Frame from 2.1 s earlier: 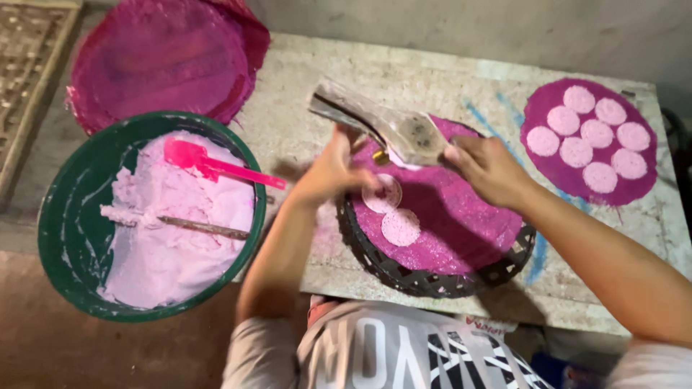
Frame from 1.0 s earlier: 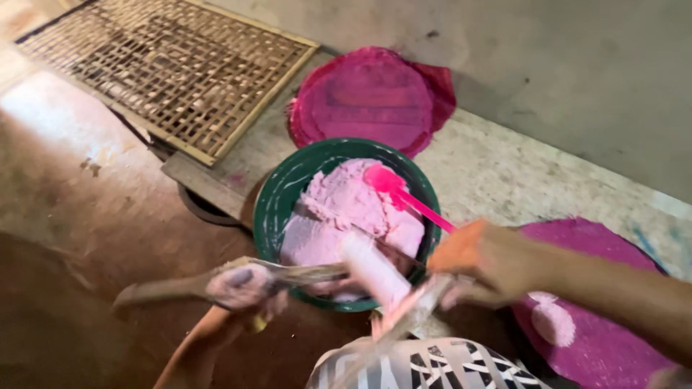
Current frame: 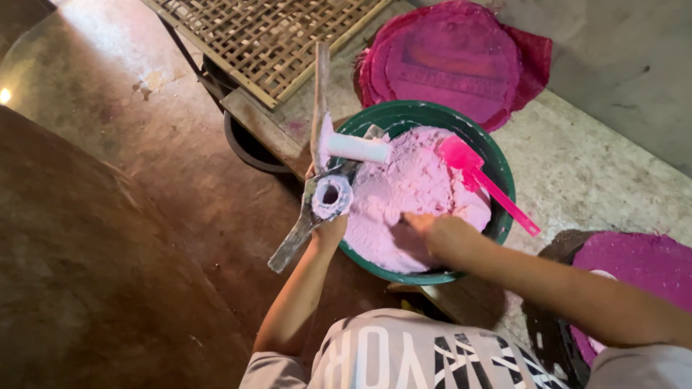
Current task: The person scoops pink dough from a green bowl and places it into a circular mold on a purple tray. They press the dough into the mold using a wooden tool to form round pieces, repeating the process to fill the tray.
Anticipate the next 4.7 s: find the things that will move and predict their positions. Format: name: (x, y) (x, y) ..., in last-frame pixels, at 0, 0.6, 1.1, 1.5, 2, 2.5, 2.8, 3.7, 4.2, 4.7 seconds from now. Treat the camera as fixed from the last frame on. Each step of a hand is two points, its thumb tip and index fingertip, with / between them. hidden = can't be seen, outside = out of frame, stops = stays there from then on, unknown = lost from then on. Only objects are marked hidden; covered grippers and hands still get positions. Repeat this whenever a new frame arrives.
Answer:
wooden dough press with brass nozzle: (330, 178) (393, 191) (375, 192) (376, 186) (373, 179) (353, 162) (367, 145) (350, 112) (574, 339) (664, 382)
flat wooden stick: (402, 219) (469, 204) (503, 220) (506, 220) (510, 228) (506, 219) (420, 205) (415, 229) stops
left hand: (346, 182)/(329, 164) (391, 199)/(386, 157) (392, 208)/(384, 172) (392, 203)/(381, 157) (387, 194)/(376, 154) (368, 177)/(351, 136) (374, 163)/(361, 130) (364, 158)/(368, 141) (534, 340)/(554, 323) outside/(668, 386)
right hand: (421, 238)/(405, 216) (493, 222)/(472, 207) (521, 239)/(511, 224) (484, 235)/(474, 221) (484, 238)/(477, 220) (503, 232)/(484, 205) (438, 230)/(428, 200) (445, 215)/(452, 168) outside outside

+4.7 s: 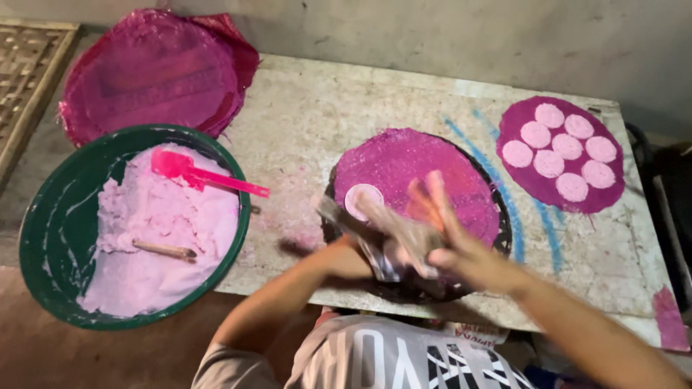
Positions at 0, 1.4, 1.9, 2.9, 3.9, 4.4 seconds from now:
wooden dough press with brass nozzle: (395, 240) (402, 178) (459, 195) (540, 259) (417, 225) (390, 181)
black round tray with purple mat: (416, 211) (416, 211) (416, 211) (434, 214) (431, 205) (431, 205)
left hand: (405, 263)/(410, 237) (333, 140)/(358, 153) (354, 205)/(356, 162) (358, 202)/(346, 176) (347, 161)/(381, 157) (317, 134)/(331, 135)
right hand: (440, 257)/(423, 201) (437, 185)/(422, 215) (486, 234)/(439, 216) (554, 312)/(501, 267) (464, 246)/(428, 268) (417, 185)/(428, 226)

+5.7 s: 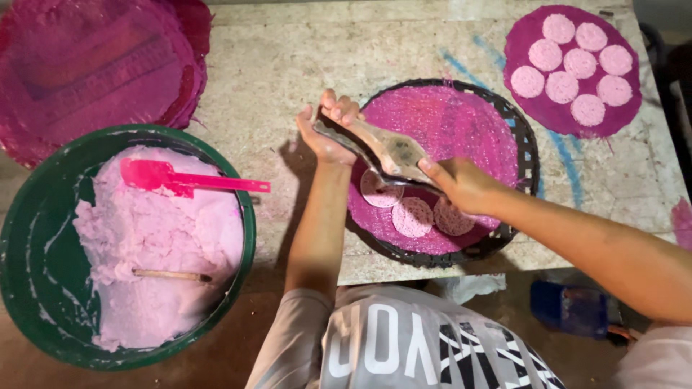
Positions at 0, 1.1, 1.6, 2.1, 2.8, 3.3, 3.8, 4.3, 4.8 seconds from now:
wooden dough press with brass nozzle: (396, 158) (552, 193) (519, 182) (408, 123) (391, 116) (429, 100) (494, 331) outside (320, 355)
white ring mold: (382, 188) (390, 164) (390, 147) stops
left hand: (311, 110)/(329, 112) (388, 193)/(387, 129) (386, 153)/(385, 112) (320, 70)/(338, 83) (307, 72)/(325, 84) (343, 54)/(370, 59) (493, 366)/(511, 329) (444, 388)/(453, 374) (298, 325)/(290, 304)
right hand: (426, 159)/(441, 190) (570, 241)/(509, 223) (545, 220)/(492, 217) (441, 122)/(452, 160) (421, 120)/(430, 140) (467, 103)/(478, 126) (570, 358)/(573, 288) outside (395, 286)/(388, 298)

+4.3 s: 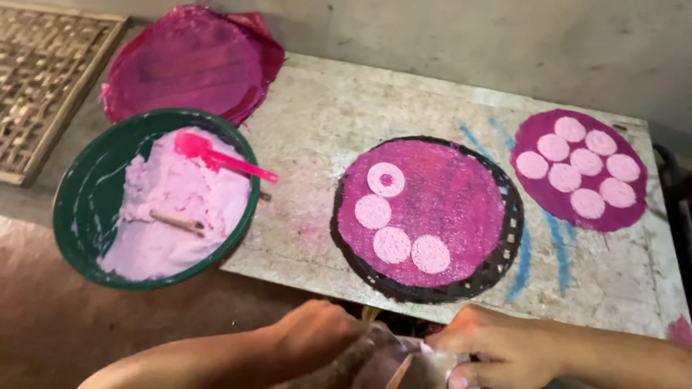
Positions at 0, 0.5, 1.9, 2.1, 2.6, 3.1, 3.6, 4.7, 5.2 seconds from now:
wooden dough press with brass nozzle: (395, 362) (261, 274) (73, 202) (48, 200) (122, 218) (113, 216) (92, 212) (59, 189) (61, 179)
flat wooden stick: (177, 221) (177, 221) (152, 195) (168, 201) (188, 189) (186, 197) (192, 194) (132, 205) (171, 211)
left hand: (356, 347)/(369, 341) (258, 268)/(258, 250) (113, 208)/(83, 193) (88, 209)/(45, 188) (153, 225)/(129, 187) (146, 234)/(109, 184) (118, 219)/(75, 180) (70, 189)/(23, 172) (91, 186)/(41, 163)
right hand: (453, 380)/(456, 368) (324, 200)/(314, 201) (157, 195)/(153, 195) (171, 203)/(173, 201) (145, 227)/(137, 211) (136, 226)/(127, 217) (143, 222)/(136, 211) (142, 223)/(117, 201) (179, 212)/(168, 201)

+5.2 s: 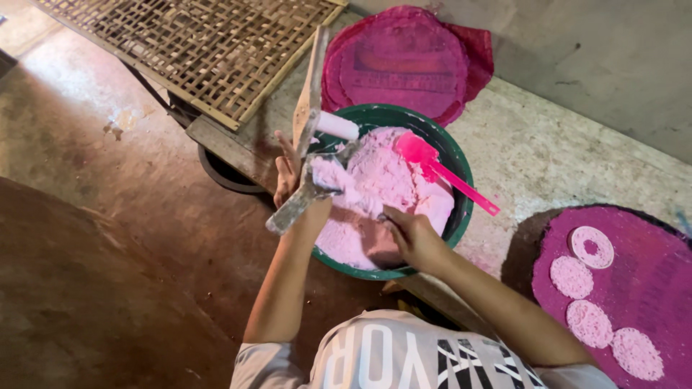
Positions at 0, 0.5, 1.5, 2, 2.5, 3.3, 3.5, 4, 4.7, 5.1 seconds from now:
wooden dough press with brass nozzle: (314, 160) (290, 158) (275, 154) (436, 228) (525, 319) (686, 263) (678, 234) (669, 231) (681, 272) (685, 357)
flat wooden stick: (381, 216) (432, 190) (374, 187) (375, 195) stops
white ring mold: (591, 247) (591, 247) (591, 247) (591, 247) (591, 247) (591, 247) (591, 247) (591, 247) (591, 247) (609, 240)
left hand: (330, 173)/(307, 142) (304, 188)/(299, 167) (300, 186)/(292, 167) (407, 264)/(424, 243) (517, 336)/(532, 320) (631, 157)/(674, 166) (624, 145)/(649, 150) (620, 145)/(645, 150) (571, 250)/(595, 224) (574, 254)/(596, 247)
right hand: (394, 221)/(384, 207) (436, 199)/(426, 181) (384, 194)/(377, 188) (527, 191)/(474, 143) (574, 350)/(593, 325) outside/(674, 323) outside/(673, 300) (691, 259)/(661, 295) outside/(659, 306) outside/(667, 385)

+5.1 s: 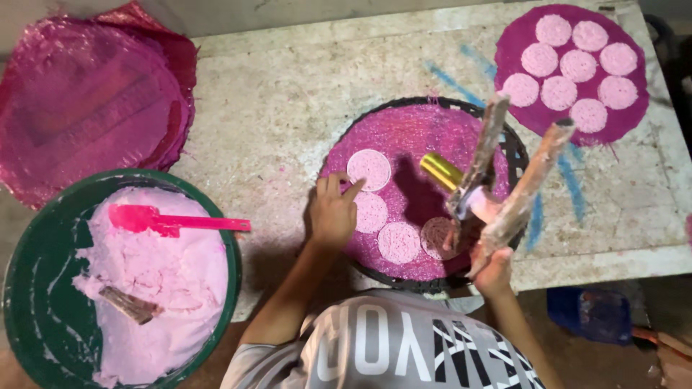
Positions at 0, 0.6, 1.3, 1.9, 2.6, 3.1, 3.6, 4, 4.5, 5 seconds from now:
wooden dough press with brass nozzle: (484, 205) (523, 218) (554, 219) (568, 228) (518, 230) (405, 235) (369, 201) (378, 183) (381, 195) (380, 181)
white ring mold: (369, 171) (370, 175) (383, 154) (385, 150) (376, 214) (374, 213) stops
black round tray with purple mat: (424, 194) (424, 194) (424, 194) (435, 187) (422, 191) stops
left hand: (352, 203)/(363, 185) (358, 207)/(372, 185) (395, 173)/(369, 122) (347, 179)/(346, 161) (371, 248)/(378, 232) (297, 166)/(345, 148) (277, 162)/(293, 166) (295, 146)/(307, 152) (298, 152)/(312, 155) (291, 139)/(308, 147)
right hand: (517, 250)/(486, 232) (545, 274)/(488, 232) (574, 276)/(515, 231) (583, 289)/(531, 241) (544, 287)/(491, 242) (451, 232)/(439, 268) (398, 200)/(414, 233) (405, 191)/(429, 211) (406, 195)/(427, 227) (404, 191)/(421, 214)

